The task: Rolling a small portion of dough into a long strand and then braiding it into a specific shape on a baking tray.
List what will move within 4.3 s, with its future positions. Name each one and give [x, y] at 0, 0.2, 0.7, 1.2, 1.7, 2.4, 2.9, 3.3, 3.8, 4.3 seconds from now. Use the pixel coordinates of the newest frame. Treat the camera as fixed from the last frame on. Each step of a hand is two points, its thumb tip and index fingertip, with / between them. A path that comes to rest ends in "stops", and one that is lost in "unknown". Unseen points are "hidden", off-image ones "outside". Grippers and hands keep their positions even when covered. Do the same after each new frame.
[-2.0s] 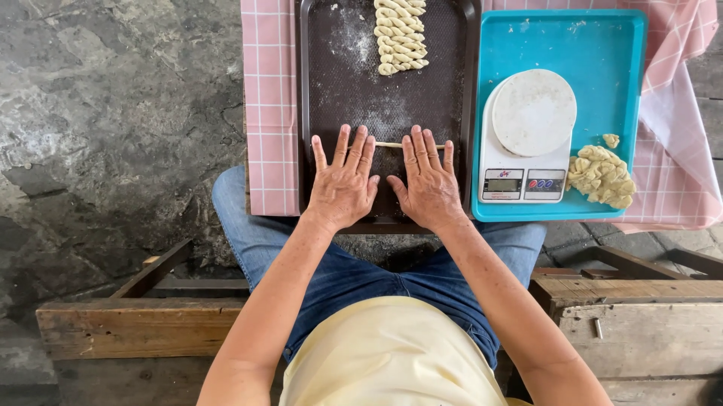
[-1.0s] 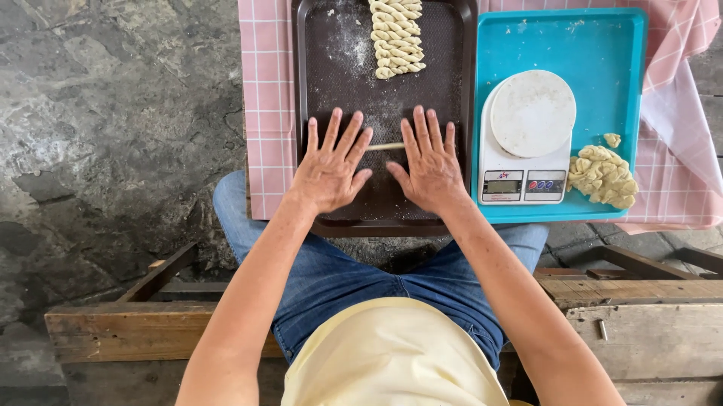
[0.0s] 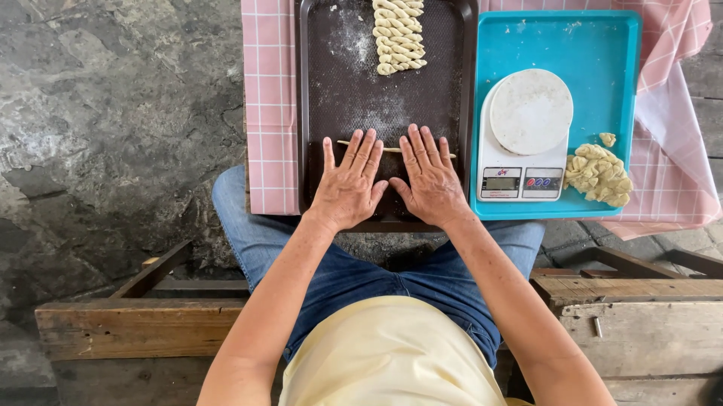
thin dough strand: [392, 149] [393, 145] [388, 155] [409, 164] [408, 167] [399, 184] [404, 193] [405, 205] [405, 211] [409, 221]
left hand: [386, 184]/[381, 143] [386, 173]/[381, 132] [372, 184]/[371, 149] [402, 163]/[402, 160] [410, 169]/[413, 163] [398, 178]/[403, 176] [385, 202]/[401, 202] [398, 215]/[395, 213] [393, 214]/[387, 211] [392, 222]/[388, 225]
right hand: [389, 180]/[402, 137] [390, 168]/[403, 124] [398, 177]/[402, 143] [410, 167]/[411, 162] [410, 170]/[408, 167] [392, 184]/[394, 180] [401, 198]/[400, 197] [401, 215]/[399, 208] [390, 217]/[391, 211] [394, 228]/[396, 225]

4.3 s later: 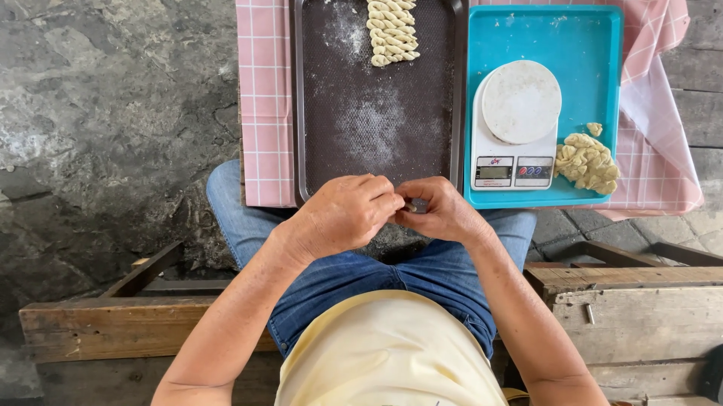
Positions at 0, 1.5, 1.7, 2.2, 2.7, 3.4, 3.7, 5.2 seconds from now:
thin dough strand: [408, 205] [393, 195] [392, 194] [390, 195] [396, 198] [389, 200] stops
left hand: [391, 206]/[388, 209] [390, 204]/[393, 195] [388, 203]/[389, 193] [383, 199]/[389, 189] [386, 204]/[391, 198] stops
right hand: [393, 215]/[395, 211] [399, 198]/[391, 184] [400, 198]/[396, 179] [399, 200]/[396, 194] [406, 197]/[409, 177] [391, 209]/[393, 194] [393, 213]/[398, 201] [401, 205]/[397, 201]

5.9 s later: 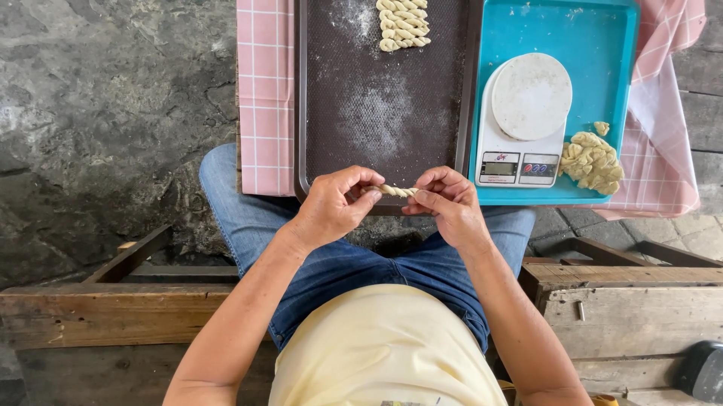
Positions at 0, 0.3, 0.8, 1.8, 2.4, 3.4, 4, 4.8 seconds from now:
thin dough strand: [395, 192] [394, 187] [393, 190] [396, 200] [396, 164] [411, 61] [408, 53] [408, 53]
left hand: [378, 196]/[382, 186] [374, 185]/[376, 184] [374, 194]/[378, 189] [379, 204]/[382, 203] [362, 174]/[365, 164] [389, 58]/[386, 61] [383, 63]/[382, 57] [376, 165]/[376, 166]
right hand: [416, 194]/[420, 183] [416, 190]/[413, 182] [414, 192]/[411, 186] [415, 198]/[413, 195] [430, 174]/[425, 162] [431, 66]/[435, 63] [439, 66]/[443, 45] [428, 152]/[422, 149]

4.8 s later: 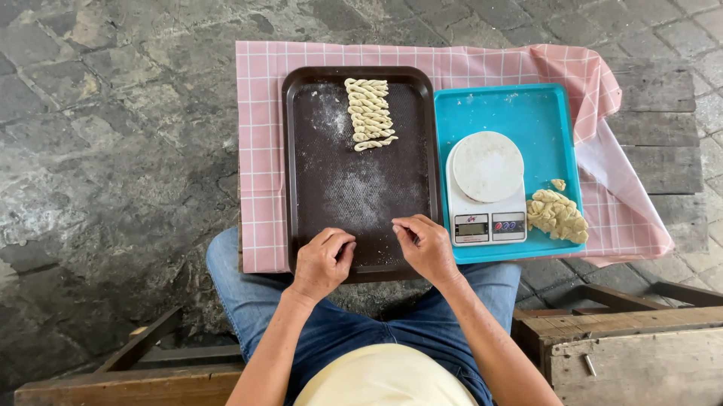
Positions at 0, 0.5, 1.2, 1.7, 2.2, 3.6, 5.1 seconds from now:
left hand: [353, 238]/[354, 239] [362, 156]/[361, 146] [364, 152]/[359, 144] [364, 151]/[359, 143] [384, 148]/[380, 151] [357, 154]/[354, 147] [359, 148]/[356, 143]
right hand: [397, 223]/[392, 221] [398, 134]/[398, 131] [393, 140]/[387, 136] [395, 148]/[390, 143] [395, 147]/[391, 141] [394, 145]/[388, 139] [397, 144]/[395, 137]

